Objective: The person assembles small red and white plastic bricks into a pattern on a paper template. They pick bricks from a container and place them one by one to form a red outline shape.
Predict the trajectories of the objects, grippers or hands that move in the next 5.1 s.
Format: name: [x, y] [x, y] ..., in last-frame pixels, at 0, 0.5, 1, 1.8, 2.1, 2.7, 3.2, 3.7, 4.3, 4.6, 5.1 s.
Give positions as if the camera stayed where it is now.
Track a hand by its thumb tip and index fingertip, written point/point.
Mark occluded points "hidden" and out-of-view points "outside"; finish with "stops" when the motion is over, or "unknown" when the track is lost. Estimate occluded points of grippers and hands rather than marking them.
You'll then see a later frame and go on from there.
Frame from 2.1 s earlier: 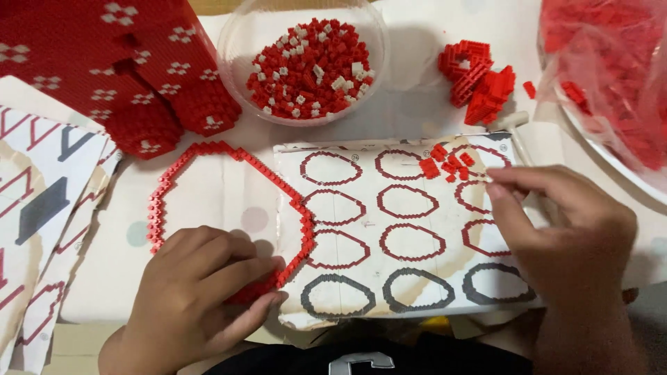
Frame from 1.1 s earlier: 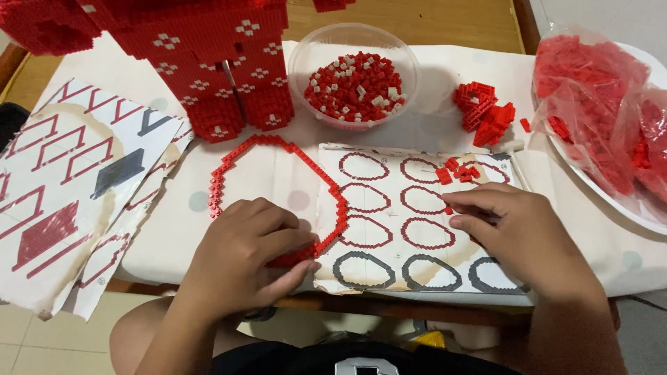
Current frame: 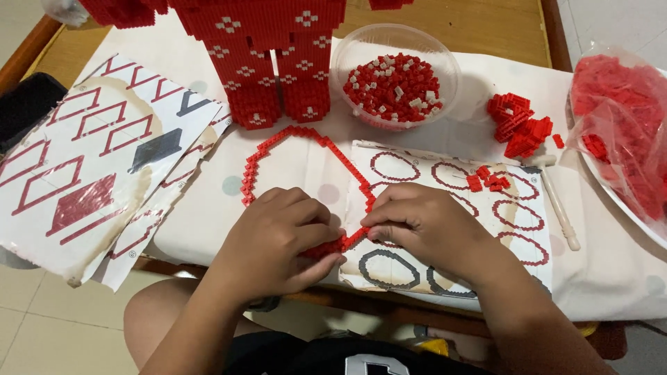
left hand: [339, 254]/[334, 239] [340, 254]/[337, 237] [341, 255]/[336, 237] [342, 253]/[338, 237] [339, 253]/[338, 236] [342, 252]/[338, 235] [341, 253]/[339, 236] [348, 250]/[350, 229] [347, 248]/[347, 228] stops
right hand: [368, 235]/[361, 227] [364, 233]/[361, 229] [364, 233]/[363, 228] [378, 229]/[386, 236] [375, 232]/[372, 226] [378, 231]/[385, 235] [419, 229]/[414, 216] [431, 236]/[417, 220] [429, 236]/[418, 216] [429, 234]/[419, 220] [452, 235]/[452, 226]

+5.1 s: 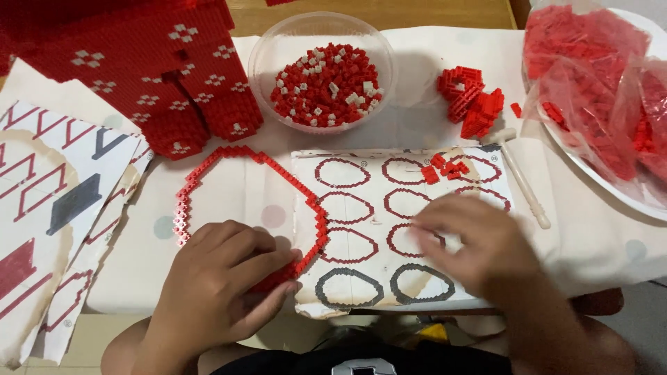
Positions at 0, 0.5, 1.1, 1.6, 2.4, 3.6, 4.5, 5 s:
red brick ring outline: [250, 221] [249, 226] stops
small red brick: hidden [453, 185] [447, 202] [376, 251] [317, 269] [313, 268] hidden hidden
left hand: [295, 279]/[291, 256] [292, 282]/[292, 261] [274, 301]/[273, 287] [289, 298]/[281, 278] [289, 299]/[276, 280] [289, 297]/[276, 279] [291, 293]/[279, 275] [291, 294]/[279, 274]
right hand: [412, 239]/[412, 228] [465, 190]/[458, 180] [451, 210]/[451, 185] [385, 262]/[374, 250] [321, 274]/[313, 263] [321, 272]/[311, 265] [324, 272]/[313, 270] [319, 270]/[315, 262]

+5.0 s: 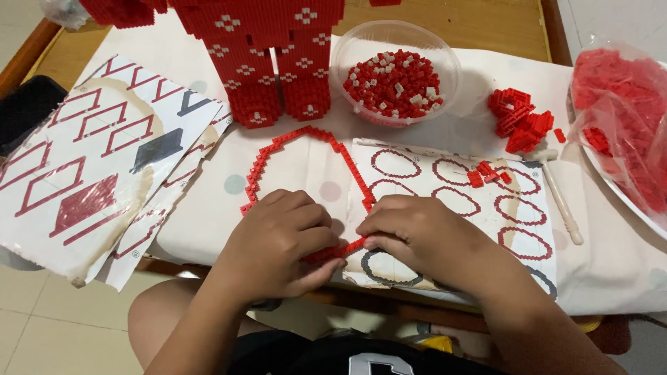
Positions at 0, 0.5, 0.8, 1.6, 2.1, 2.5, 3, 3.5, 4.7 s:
small white plastic hammer: [558, 196] [558, 196] [558, 196] [558, 196] [558, 196] [558, 196] [579, 200] [540, 308] [514, 359]
right hand: [365, 244]/[360, 238] [370, 243]/[387, 253] [368, 251]/[358, 238] [371, 249]/[367, 228] [382, 243]/[370, 244] [493, 203]/[500, 180] [565, 203]/[570, 205] [500, 265]/[479, 260] [482, 266]/[462, 262]

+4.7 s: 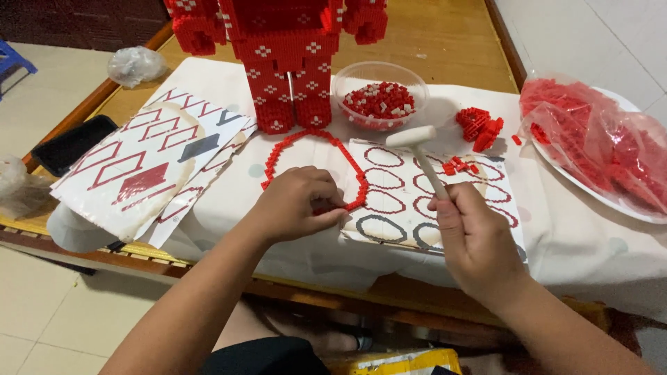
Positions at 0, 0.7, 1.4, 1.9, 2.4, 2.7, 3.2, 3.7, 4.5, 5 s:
red brick ring outline: [316, 174] [316, 173] [319, 172] [323, 168] [322, 168] [323, 167] [324, 166] [324, 166] [324, 168] [333, 168]
small white plastic hammer: [428, 171] [477, 162] hidden hidden hidden hidden hidden hidden [468, 180] [468, 180]
right hand: [445, 204]/[434, 211] [500, 174]/[516, 199] [378, 180]/[406, 179] [367, 170]/[378, 176] [367, 172]/[368, 177] [386, 181]/[385, 182] [415, 193]/[425, 183] [413, 186]/[425, 177] [423, 143]/[465, 139] [446, 158]/[474, 156]

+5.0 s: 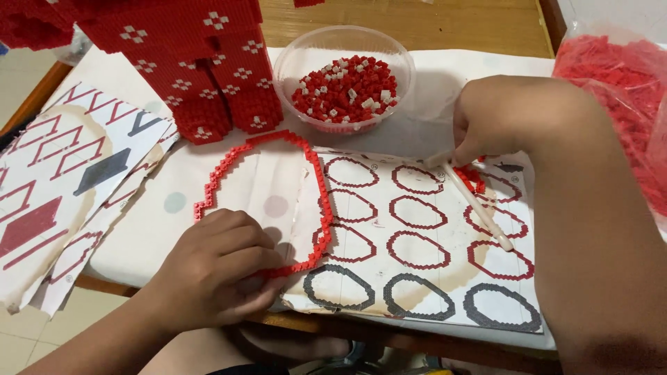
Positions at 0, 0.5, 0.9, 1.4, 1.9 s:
red brick ring outline: [266, 205] [260, 210] [254, 211] [252, 205] [254, 204]
small red brick: hidden hidden [321, 229] [295, 253] [299, 257]
left hand: [293, 278]/[280, 263] [289, 284]/[282, 265] [286, 282]/[284, 255] [283, 270]/[271, 254] [273, 278]/[272, 257]
right hand: [438, 171]/[479, 168] [472, 159]/[481, 162] [327, 235]/[321, 240] [297, 257]/[291, 252] [306, 264]/[290, 257]

